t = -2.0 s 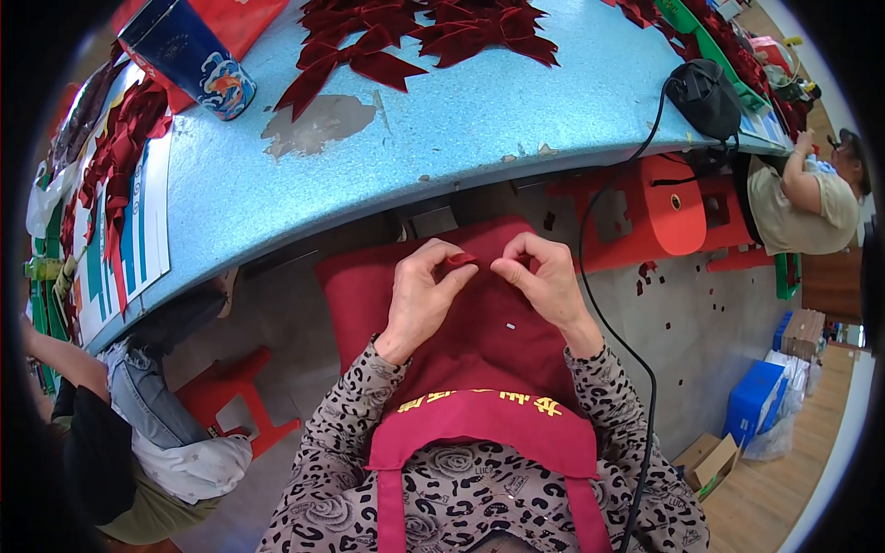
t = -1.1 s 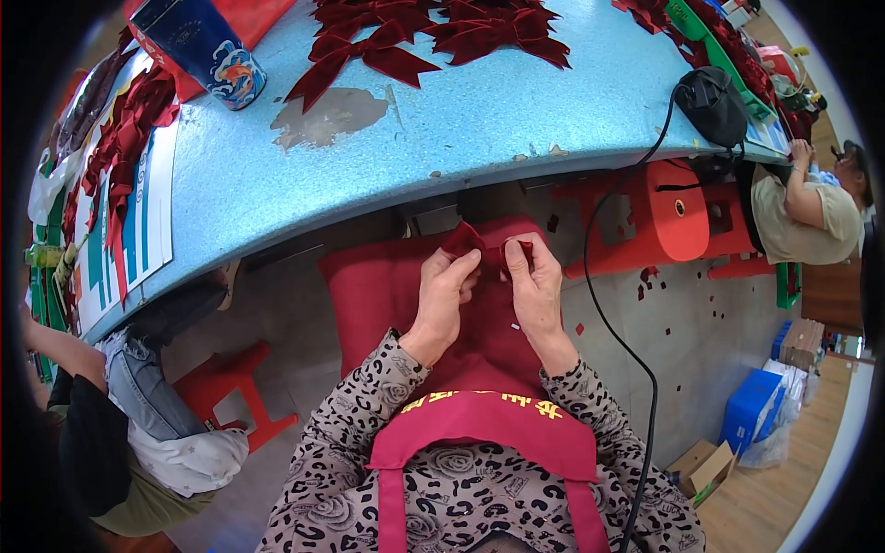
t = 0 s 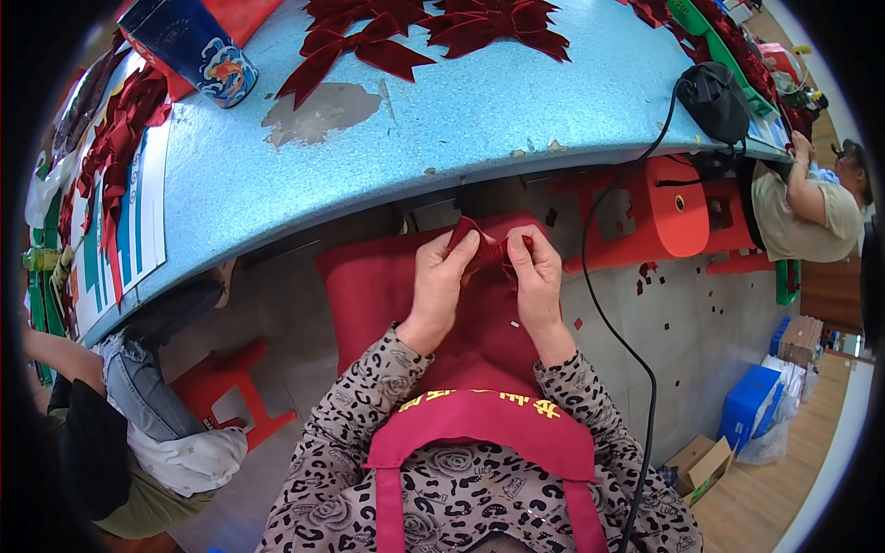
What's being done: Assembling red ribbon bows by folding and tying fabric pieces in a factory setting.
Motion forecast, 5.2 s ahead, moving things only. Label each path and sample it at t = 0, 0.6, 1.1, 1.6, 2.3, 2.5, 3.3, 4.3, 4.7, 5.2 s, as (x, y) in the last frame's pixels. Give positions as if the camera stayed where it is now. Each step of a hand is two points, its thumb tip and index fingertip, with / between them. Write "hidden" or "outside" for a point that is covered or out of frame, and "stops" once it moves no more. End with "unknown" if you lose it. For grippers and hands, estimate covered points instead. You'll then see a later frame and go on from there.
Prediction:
dark red velvet ribbon bow: (489, 249) (478, 251) (497, 258) (484, 257) (495, 253) (500, 248) (511, 239) (540, 235) (566, 260) (619, 256)
left hand: (481, 235)/(489, 237) (465, 233)/(470, 233) (478, 235)/(484, 233) (464, 227)/(472, 232) (466, 220)/(469, 227) (490, 235)/(488, 234) (507, 231)/(503, 230) (469, 248)/(472, 241) (562, 279)/(560, 265) (618, 258)/(616, 239)
right hand: (518, 237)/(509, 245) (500, 243)/(493, 251) (519, 240)/(512, 255) (505, 240)/(501, 254) (527, 224)/(519, 245) (534, 217)/(520, 236) (535, 216)/(523, 229) (576, 220)/(560, 226) (590, 229)/(582, 235) (667, 230)/(652, 239)

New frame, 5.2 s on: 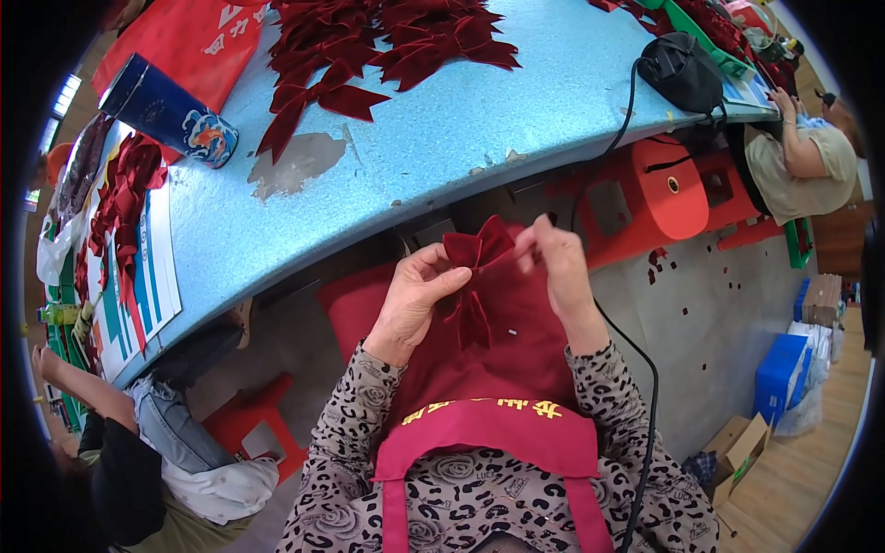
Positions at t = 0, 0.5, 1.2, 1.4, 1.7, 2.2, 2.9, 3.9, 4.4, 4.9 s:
dark red velvet ribbon bow: (476, 268) (469, 265) (432, 264) (422, 278) (404, 290) (406, 285) (416, 278) (406, 297) (397, 297) (399, 291)
left hand: (469, 271)/(469, 255) (467, 271)/(466, 255) (424, 258)/(433, 253) (417, 271)/(427, 268) (398, 280)/(410, 279) (399, 272)/(416, 274) (409, 267)/(423, 268) (409, 302)/(410, 289) (397, 309)/(399, 295) (387, 295)/(392, 284)
right hand: (530, 233)/(519, 244) (512, 212)/(513, 209) (459, 247)/(449, 240) (440, 267)/(431, 261) (422, 276)/(410, 273) (423, 274)/(412, 270) (433, 265)/(423, 264) (412, 289)/(421, 284) (402, 285)/(410, 279) (406, 277)/(411, 270)

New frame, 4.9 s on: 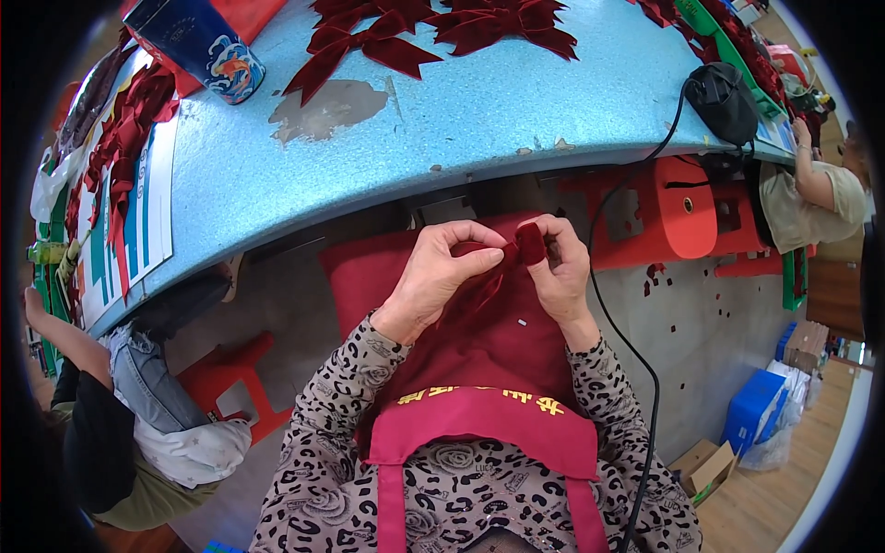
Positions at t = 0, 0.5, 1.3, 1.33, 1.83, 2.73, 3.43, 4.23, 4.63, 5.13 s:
dark red velvet ribbon bow: (513, 254) (528, 260) (549, 243) (548, 244) (532, 254) (534, 262) (562, 269) (569, 273) (582, 281) (578, 291)
left hand: (502, 257)/(507, 244) (518, 269)/(524, 258) (482, 239)/(493, 226) (484, 240)/(495, 227) (496, 259)/(502, 237) (499, 255)/(510, 238) (542, 265)/(542, 262) (566, 260)/(569, 268) (579, 264)/(580, 266) (579, 279)/(573, 280)
right hand: (524, 239)/(530, 232) (536, 239)/(541, 228) (571, 228)/(560, 232) (574, 226)/(559, 232) (561, 233)/(544, 244) (558, 240)/(547, 246) (584, 242)/(574, 238) (579, 249)/(588, 234) (587, 255)/(582, 246) (569, 268)/(572, 262)

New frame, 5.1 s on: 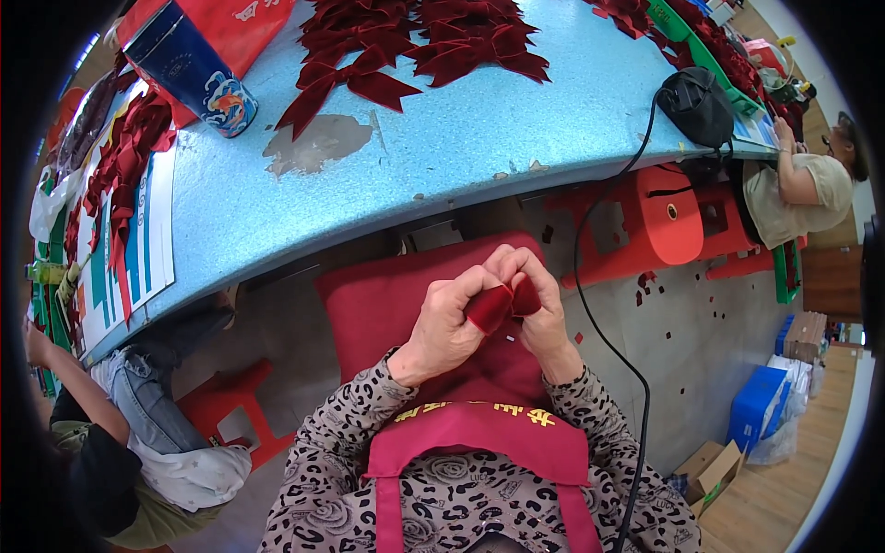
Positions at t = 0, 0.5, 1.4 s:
dark red velvet ribbon bow: (506, 303) (506, 304) (493, 235)
left hand: (504, 294)/(503, 295) (489, 282)/(499, 296) (479, 228)/(481, 230)
right hand: (497, 286)/(501, 280) (523, 279)/(539, 284) (511, 224)/(516, 230)

